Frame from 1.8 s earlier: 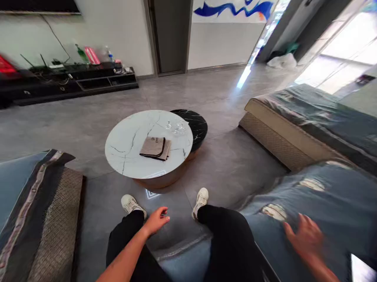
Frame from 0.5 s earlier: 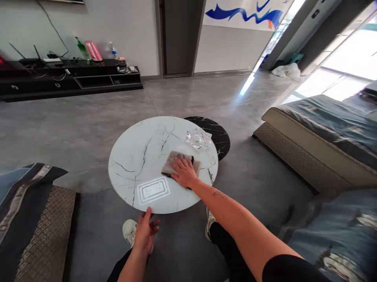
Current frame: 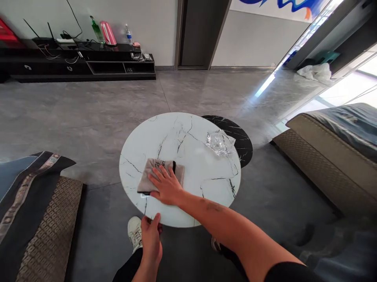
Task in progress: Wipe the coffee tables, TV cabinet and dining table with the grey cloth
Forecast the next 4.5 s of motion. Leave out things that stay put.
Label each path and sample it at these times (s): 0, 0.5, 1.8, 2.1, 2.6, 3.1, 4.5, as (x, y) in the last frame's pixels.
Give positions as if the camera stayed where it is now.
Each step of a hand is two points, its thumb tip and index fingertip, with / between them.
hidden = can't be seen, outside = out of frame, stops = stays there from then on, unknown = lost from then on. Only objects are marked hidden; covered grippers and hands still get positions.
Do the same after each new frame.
grey cloth with black trim: (160, 178) (173, 150) (132, 165) (157, 185) (158, 189) (162, 194) hidden
right hand: (152, 191)/(151, 173) (160, 153)/(166, 141) (118, 177)/(119, 161) (143, 191)/(149, 173) (174, 193)/(162, 185) (166, 187)/(166, 192) outside/(359, 217)

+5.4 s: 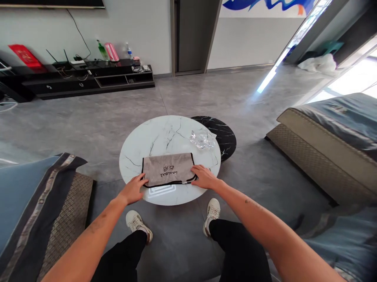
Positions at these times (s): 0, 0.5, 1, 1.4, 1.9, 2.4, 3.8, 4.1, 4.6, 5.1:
grey cloth with black trim: (168, 169) (171, 170) (167, 176) (165, 177) (173, 176) (179, 178) (176, 165) (174, 177) (193, 173) (157, 176)
left hand: (142, 191)/(149, 182) (179, 182)/(175, 165) (154, 165)/(155, 165) (154, 166)/(153, 163) (172, 159)/(172, 151) (176, 167)/(176, 164) (156, 177)/(164, 172) (167, 230)/(174, 226) (174, 235)/(178, 224) (178, 217)/(177, 214)
right hand: (193, 179)/(191, 171) (192, 171)/(192, 169) (160, 192)/(154, 187) (171, 193)/(165, 186) (187, 158)/(189, 148) (179, 195)/(180, 193) (192, 182)/(187, 179) (180, 195)/(172, 187) (184, 172)/(184, 161) (147, 178)/(148, 165)

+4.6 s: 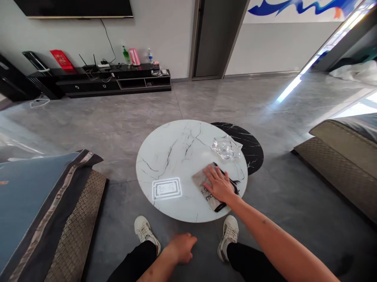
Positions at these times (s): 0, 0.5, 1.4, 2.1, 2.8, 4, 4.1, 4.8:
grey cloth with black trim: (216, 186) (174, 185) (160, 197) (153, 176) (170, 184) (202, 174) (219, 181) (165, 156)
left hand: (191, 259)/(195, 244) (198, 239)/(195, 233) (180, 215)/(184, 222) (178, 217)/(178, 220) (159, 209)/(155, 204) (166, 207)/(169, 203) (171, 211)/(174, 205) (182, 218)/(185, 218)
right hand: (205, 183)/(205, 170) (164, 186)/(166, 170) (151, 212)/(142, 194) (144, 180)/(144, 167) (157, 184)/(164, 170) (190, 171)/(196, 160) (206, 177)/(215, 167) (153, 160)/(156, 149)

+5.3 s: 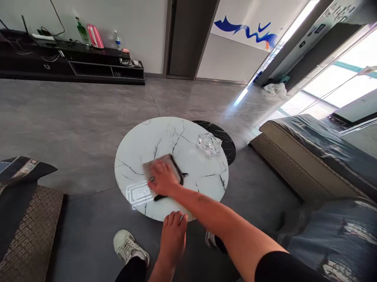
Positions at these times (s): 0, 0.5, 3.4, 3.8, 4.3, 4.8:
grey cloth with black trim: (163, 175) (181, 158) (136, 150) (153, 184) (219, 172) (169, 196)
right hand: (148, 184)/(151, 167) (170, 160)/(173, 149) (118, 158)/(119, 146) (143, 200)/(140, 181) (207, 168)/(214, 161) (157, 210)/(159, 187)

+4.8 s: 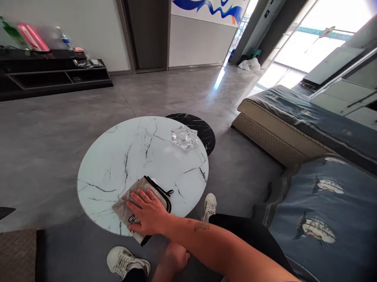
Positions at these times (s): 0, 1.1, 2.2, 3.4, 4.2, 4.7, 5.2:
grey cloth with black trim: (142, 208) (171, 197) (166, 193) (202, 156) (197, 162) (174, 200) (120, 213)
right hand: (129, 229)/(129, 201) (162, 211)/(160, 188) (155, 204)/(156, 182) (192, 159)/(196, 148) (188, 166)/(193, 155) (161, 213)/(160, 193) (109, 237)/(101, 213)

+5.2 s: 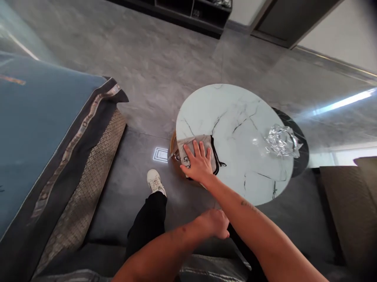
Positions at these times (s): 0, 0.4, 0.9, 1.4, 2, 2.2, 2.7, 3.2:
grey cloth with black trim: (197, 157) (185, 127) (183, 135) (201, 166) (268, 177) (279, 172) (273, 181) (277, 185)
left hand: (229, 236)/(226, 222) (216, 229)/(217, 223) (212, 224)/(215, 221) (214, 228)/(216, 215) (214, 228)/(215, 219) (215, 227)/(216, 219) (215, 226)/(216, 217) (306, 167)/(290, 168)
right hand: (181, 165)/(185, 145) (170, 132)/(174, 115) (171, 144)/(173, 125) (198, 179)/(185, 167) (256, 176)/(261, 164) (270, 167)/(278, 160) (264, 173)/(272, 167) (267, 182)/(274, 171)

